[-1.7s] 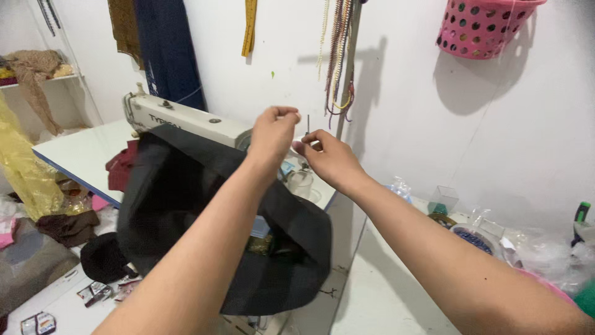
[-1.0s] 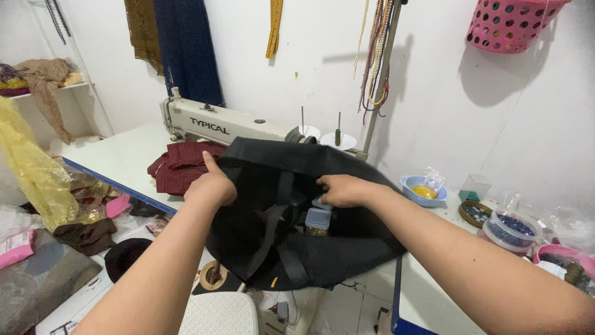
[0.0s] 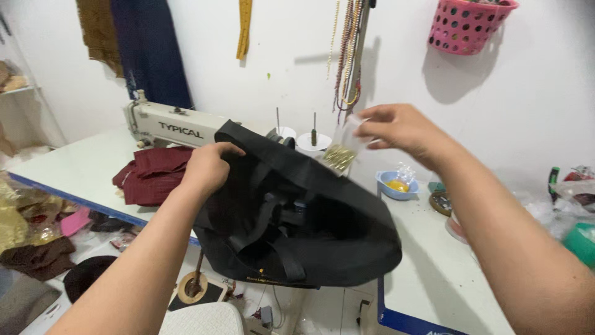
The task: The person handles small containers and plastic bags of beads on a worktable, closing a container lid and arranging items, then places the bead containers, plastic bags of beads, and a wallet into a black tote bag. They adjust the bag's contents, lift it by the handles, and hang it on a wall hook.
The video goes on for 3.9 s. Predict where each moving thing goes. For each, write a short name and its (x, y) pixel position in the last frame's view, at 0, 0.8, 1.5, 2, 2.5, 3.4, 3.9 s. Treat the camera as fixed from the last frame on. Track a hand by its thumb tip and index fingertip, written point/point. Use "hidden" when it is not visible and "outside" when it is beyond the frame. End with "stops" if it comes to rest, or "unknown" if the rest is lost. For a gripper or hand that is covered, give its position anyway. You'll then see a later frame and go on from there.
black tote bag: (293, 209) (296, 212) (297, 210) (292, 209) (277, 196) (285, 199) (288, 199)
clear container of gold beads: (344, 149) (456, 237) (462, 236) stops
left hand: (219, 166)/(240, 152) (220, 160)/(244, 143) (222, 155)/(244, 141) (207, 171)/(246, 149) (173, 144)/(194, 134) (184, 154)/(210, 141) (192, 173)/(222, 148)
right hand: (363, 128)/(360, 118) (460, 242)/(451, 218) (375, 152)/(377, 154) (290, 189)/(282, 176) (318, 148)/(320, 134) (327, 165)/(338, 144) (313, 220)/(303, 194)

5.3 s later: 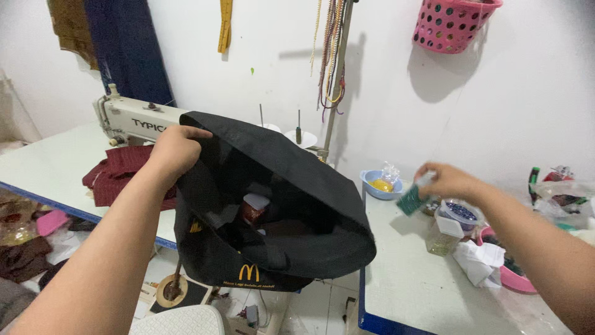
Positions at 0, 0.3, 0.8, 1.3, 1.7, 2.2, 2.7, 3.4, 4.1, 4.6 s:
clear container of teal beads: (416, 195) (415, 224) (417, 226) (420, 224) stops
clear container of dark red beads: hidden hidden hidden hidden (248, 214) (250, 210) (324, 121) (393, 203) (403, 206) (412, 204)
left hand: (187, 156)/(211, 138) (183, 157)/(207, 137) (176, 162)/(198, 137) (170, 162)/(196, 134) (165, 179)/(189, 143) (197, 179)/(203, 137) (222, 172)/(219, 134) (222, 167)/(210, 132) (219, 164)/(204, 131) (218, 163)/(210, 132)
right hand: (420, 194)/(416, 179) (425, 222)/(413, 210) (422, 222)/(407, 209) (289, 126)/(290, 123) (262, 225)/(254, 224) (264, 213)/(247, 192) (336, 114)/(331, 93) (399, 206)/(387, 187) (398, 201)/(397, 192) (352, 141)/(349, 134)

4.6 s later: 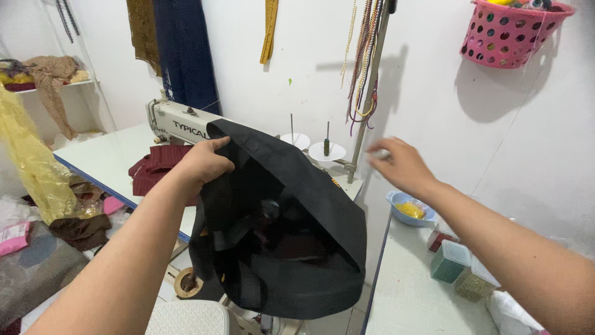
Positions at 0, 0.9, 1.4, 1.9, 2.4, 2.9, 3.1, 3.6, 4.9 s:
black tote bag: (277, 223) (283, 212) (279, 213) (287, 216) (279, 213) (281, 219) (282, 219) (277, 221) (278, 224)
clear container of red and white beads: hidden (256, 216) (258, 218) (247, 210) (254, 173) (430, 168) (443, 231) (436, 274) (443, 282)
left hand: (229, 170)/(228, 139) (186, 175)/(204, 142) (190, 177)/(204, 142) (199, 173)/(211, 141) (213, 168)/(226, 138) (229, 166)/(238, 142) (224, 166)/(233, 141) (218, 167)/(227, 142) (215, 174)/(232, 145)
right hand: (372, 160)/(371, 152) (307, 171)/(316, 170) (280, 221)/(275, 201) (266, 219)/(276, 195) (297, 156)/(303, 143) (443, 152)/(455, 142) (445, 227)/(465, 203) (444, 285)/(443, 251) (276, 237)/(277, 231)

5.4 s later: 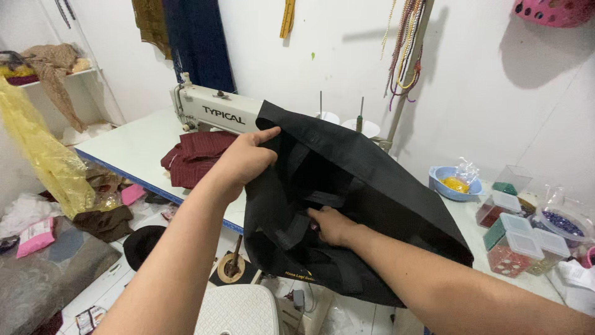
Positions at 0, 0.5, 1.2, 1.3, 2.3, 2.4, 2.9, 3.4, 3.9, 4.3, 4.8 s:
black tote bag: (344, 209) (349, 210) (324, 211) (328, 207) (329, 208) (329, 210) (324, 212) (322, 214) (326, 217) (329, 214) (335, 213)
clear container of pink beads: (314, 224) (318, 219) (358, 166) (376, 160) (498, 172) (493, 177) (462, 202) (462, 208) (458, 208) (471, 222) (476, 218)
left hand: (270, 162)/(280, 130) (274, 161)/(281, 129) (278, 154)/(281, 127) (279, 154)/(281, 128) (281, 151)/(276, 130) (280, 151)/(274, 130) (274, 151)/(268, 131) (273, 149)/(265, 130) (278, 148)/(274, 136) (278, 151)/(272, 134) (274, 152)/(275, 128)
right hand: (315, 232)/(305, 212) (318, 223)/(324, 199) (363, 177)/(344, 173) (376, 172)/(358, 166) (509, 166)/(511, 156) (497, 173)/(506, 163) (463, 203)/(466, 180) (466, 213)/(464, 189) (461, 214)/(466, 189) (480, 229)/(477, 203) (411, 163)/(411, 158)

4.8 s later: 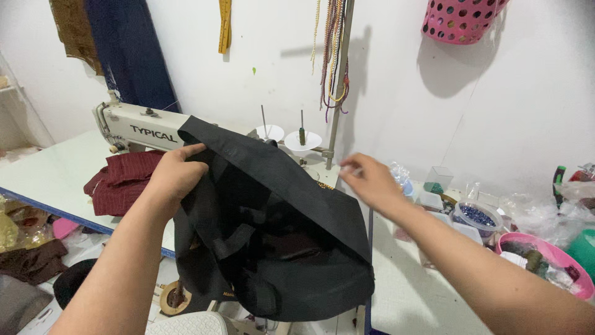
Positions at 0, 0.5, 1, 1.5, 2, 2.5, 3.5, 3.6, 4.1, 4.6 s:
black tote bag: (274, 228) (271, 228) (264, 225) (239, 229) stops
clear plastic bag of pink beads: hidden hidden hidden (516, 208) (516, 208) (516, 208) (502, 199) (512, 195) (534, 159) (512, 200)
left hand: (202, 172)/(205, 147) (192, 176)/(199, 147) (202, 170)/(200, 156) (204, 131)/(192, 114) (365, 154)/(368, 138) (422, 205)/(423, 197) (448, 221)/(446, 214) stops
right hand: (341, 173)/(342, 167) (225, 288)/(223, 267) (350, 181)/(337, 178) (500, 233)/(484, 232) (517, 226)/(508, 227) (460, 227)/(462, 216) (511, 184)/(520, 176) (524, 166)/(523, 171) (538, 134)/(532, 139) (521, 202)/(530, 174)

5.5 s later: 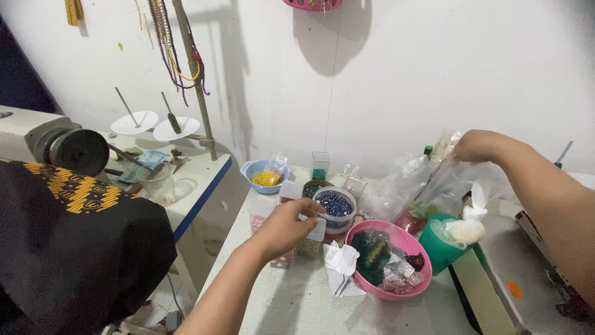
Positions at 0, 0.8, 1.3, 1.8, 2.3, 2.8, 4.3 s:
clear plastic bag of pink beads: (389, 194) (389, 194) (375, 193) (379, 193) (386, 193) stops
clear plastic bag of red beads: (430, 194) (418, 199) (417, 196) stops
knotted white bag of beads: (467, 221) (467, 221) (467, 221) (467, 221) (470, 216) (475, 212) (475, 215)
plastic bag of dark green beads: (371, 254) (371, 254) (371, 254) (371, 254) (371, 254) (371, 254) (375, 241)
left hand: (314, 222)/(323, 211) (306, 227)/(313, 217) (302, 234)/(310, 226) (306, 235)/(313, 227) (314, 236)/(322, 227) (375, 270)/(376, 242) (349, 275)/(353, 266)
right hand: (454, 164)/(456, 161) (406, 181)/(406, 148) (374, 209)/(374, 204) (370, 205)/(376, 183) (463, 210)/(498, 188) (473, 208)/(498, 187) (397, 250)/(385, 229)

